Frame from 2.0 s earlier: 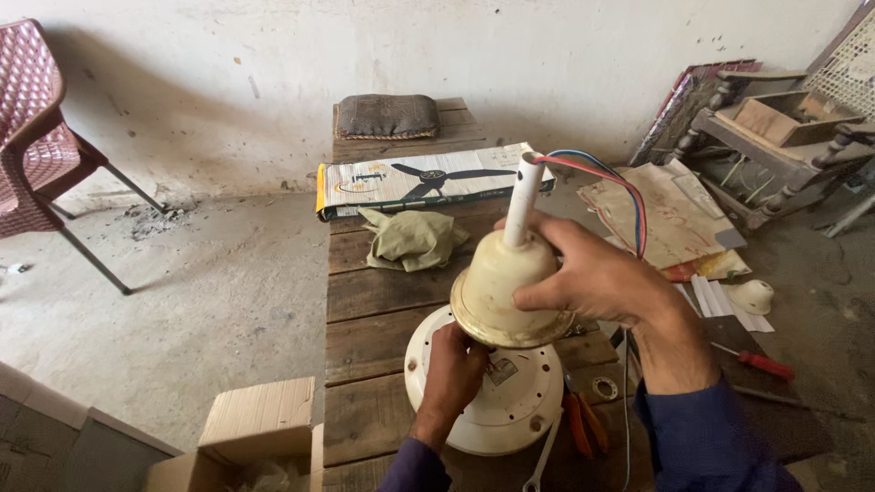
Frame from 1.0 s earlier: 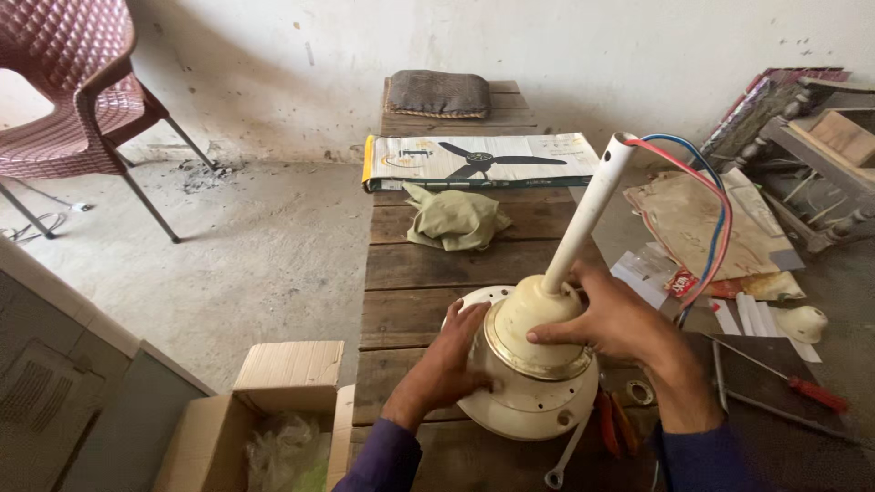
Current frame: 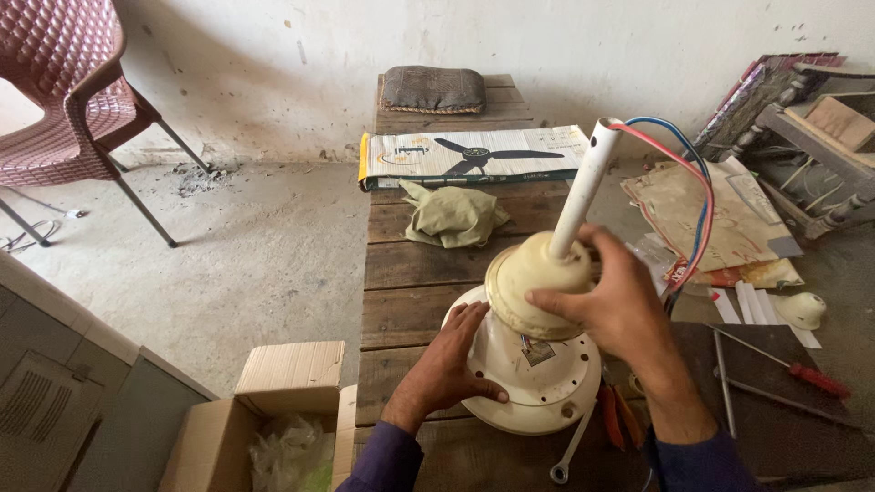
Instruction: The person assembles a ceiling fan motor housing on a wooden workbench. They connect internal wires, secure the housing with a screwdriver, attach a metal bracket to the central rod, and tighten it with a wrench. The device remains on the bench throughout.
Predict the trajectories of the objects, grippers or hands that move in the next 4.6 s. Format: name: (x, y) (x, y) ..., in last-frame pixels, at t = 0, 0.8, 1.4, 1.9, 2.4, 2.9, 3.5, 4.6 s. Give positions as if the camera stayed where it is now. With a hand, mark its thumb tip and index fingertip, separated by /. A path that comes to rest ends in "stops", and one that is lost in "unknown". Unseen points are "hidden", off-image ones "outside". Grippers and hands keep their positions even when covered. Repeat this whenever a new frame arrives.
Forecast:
cream bell-shaped fan canopy: (541, 284) (552, 261) (558, 257) stops
left hand: (507, 406)/(488, 301) (506, 399)/(485, 305) (506, 381)/(493, 304) (487, 321)/(490, 310) (484, 319)/(487, 309) (479, 319)/(487, 308) stops
right hand: (530, 296)/(562, 244) (543, 269)/(576, 212) (582, 265)/(623, 189) (621, 324)/(623, 311) (621, 327)/(617, 316) (619, 314)/(618, 310) (622, 319)/(621, 316) (614, 319)/(618, 317)

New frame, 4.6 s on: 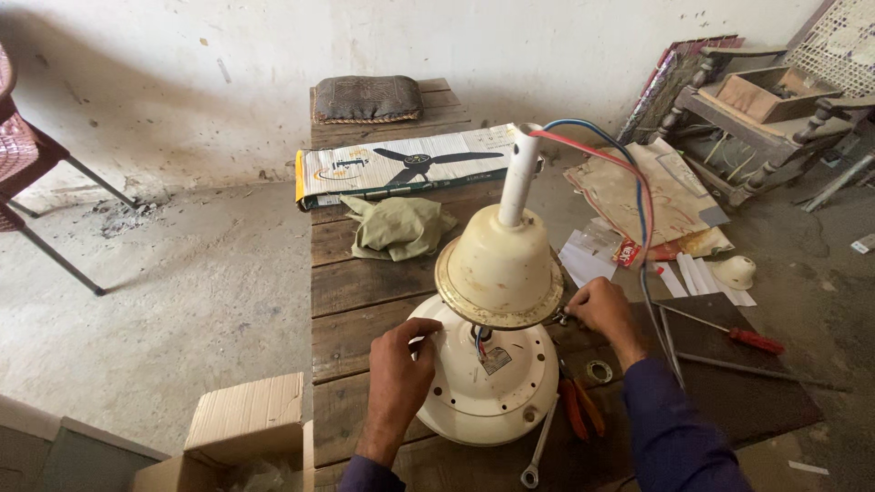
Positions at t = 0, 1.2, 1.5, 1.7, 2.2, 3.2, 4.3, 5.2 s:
small metal pin: (563, 313) (551, 324) (501, 358) (488, 363) (481, 358) (479, 362) (473, 334) hidden
left hand: (429, 337)/(436, 323) (436, 332)/(445, 319) (490, 362)/(494, 347) (479, 357)/(483, 353) (473, 357)/(479, 369) (469, 359)/(477, 361) (461, 332)/(459, 339) (468, 332)/(471, 327)
right hand: (571, 310)/(574, 308) (553, 323)/(547, 320) (515, 368)/(515, 355) (495, 365)/(490, 354) (489, 365)/(488, 345) (490, 363)/(489, 346) (497, 343)/(493, 338) (490, 344)/(487, 336)

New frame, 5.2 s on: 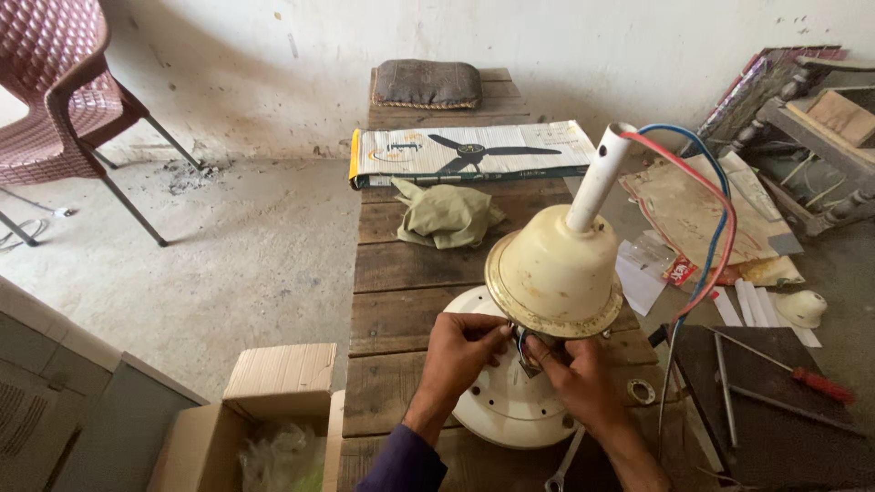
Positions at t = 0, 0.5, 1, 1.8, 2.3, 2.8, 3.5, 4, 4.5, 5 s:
left hand: (509, 327)/(512, 323) (507, 325)/(507, 316) (513, 329)/(515, 312) (503, 327)/(512, 316) (499, 325)/(510, 314) (508, 323)/(510, 315) (488, 304)/(500, 305) (488, 315)/(492, 305) (536, 341)/(520, 310) (558, 377)/(533, 325)
right hand: (530, 342)/(527, 333) (527, 340)/(526, 331) (535, 333)/(532, 319) (538, 332)/(535, 321) (536, 333)/(534, 323) (536, 338)/(530, 321) (544, 330)/(538, 329) (608, 307)/(617, 236) (546, 290)/(584, 216) (538, 305)/(571, 215)

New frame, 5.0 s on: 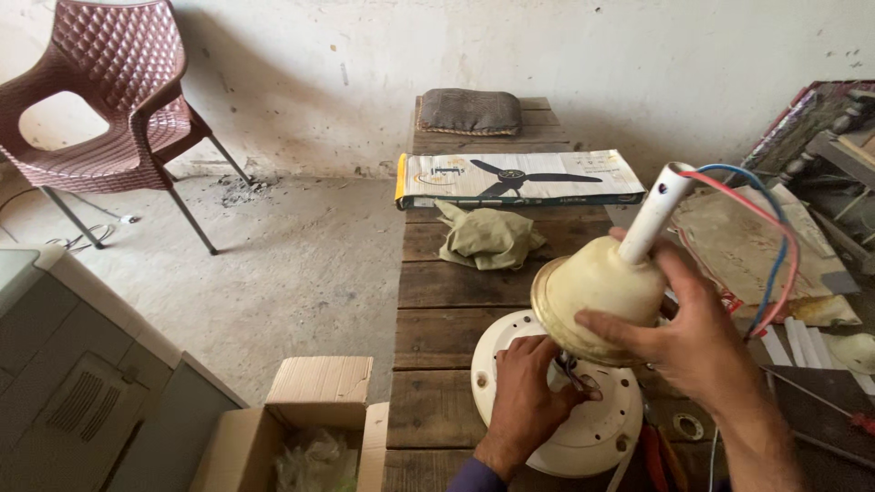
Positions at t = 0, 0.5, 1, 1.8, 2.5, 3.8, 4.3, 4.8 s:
cream bell-shaped fan canopy: (602, 298) (575, 337) (569, 360) (563, 358) (565, 351) stops
ceiling fan motor with downrod and wires: (559, 392) (559, 392) (564, 402) (555, 401) (557, 393) (555, 375) stops
red-handled screwdriver: (848, 415) (848, 415) (848, 415) (848, 415) (848, 415) (838, 417) outside (661, 464)
left hand: (599, 398)/(574, 345) (589, 375)/(559, 329) (555, 421)/(511, 324) (551, 434)/(514, 328) (601, 388)/(550, 302) (593, 340)/(567, 309) (601, 349)/(576, 307) (593, 348)/(575, 310)
right hand: (585, 324)/(619, 241) (558, 356)/(583, 281) (548, 375)/(580, 308) (546, 375)/(576, 312) (570, 384)/(603, 310) (854, 436)/(856, 424) outside/(842, 475) (660, 484)/(677, 454)

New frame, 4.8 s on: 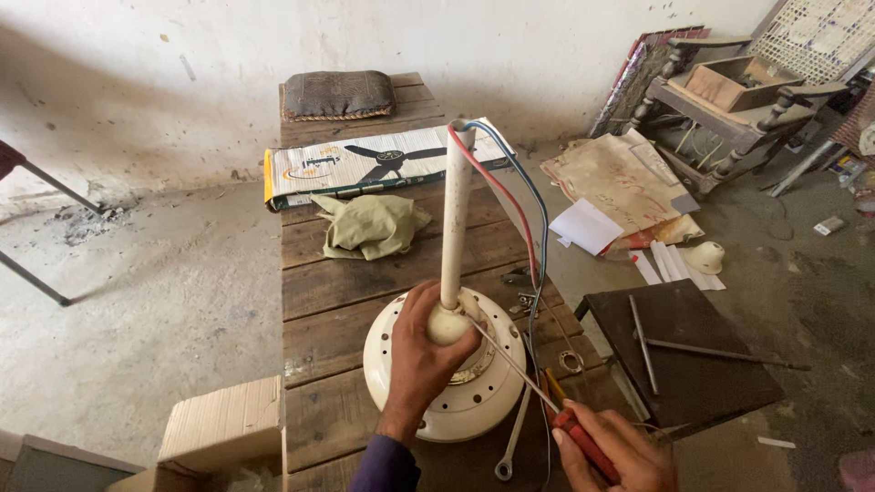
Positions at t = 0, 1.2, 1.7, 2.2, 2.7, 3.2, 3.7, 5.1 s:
red-handled screwdriver: (558, 413) (559, 399) (563, 391) (563, 397) (563, 390) (545, 378) (564, 392) (553, 393)
right hand: (559, 432)/(570, 399) (565, 417)/(563, 416) (558, 402)/(571, 402) (555, 416)/(579, 392) (556, 409)/(568, 396) (544, 403)/(539, 373) (560, 414)/(566, 385) (545, 402)/(554, 376)

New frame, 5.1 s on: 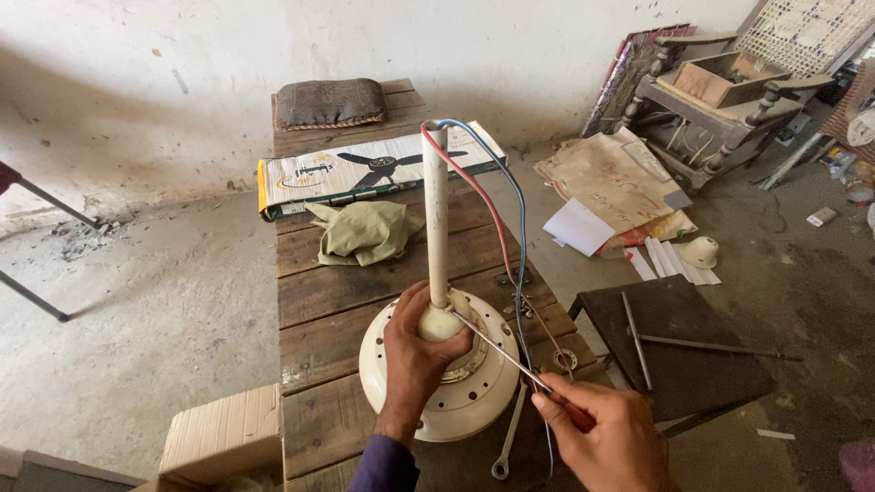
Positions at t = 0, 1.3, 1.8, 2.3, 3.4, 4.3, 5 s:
red-handled screwdriver: (545, 388) (558, 383) (721, 340) (702, 337) (668, 327) (682, 331) (682, 331)
left hand: (470, 328)/(447, 290) (471, 324)/(443, 285) (477, 335)/(437, 281) (472, 345)/(417, 277) (472, 349)/(419, 276) (434, 334)/(390, 283) (436, 329)/(397, 284)
right hand: (538, 397)/(546, 372) (542, 394)/(547, 383) (716, 352)/(716, 341) (706, 350)/(700, 336) (661, 336)/(656, 319) (533, 310)/(530, 304) (534, 275)/(535, 254)

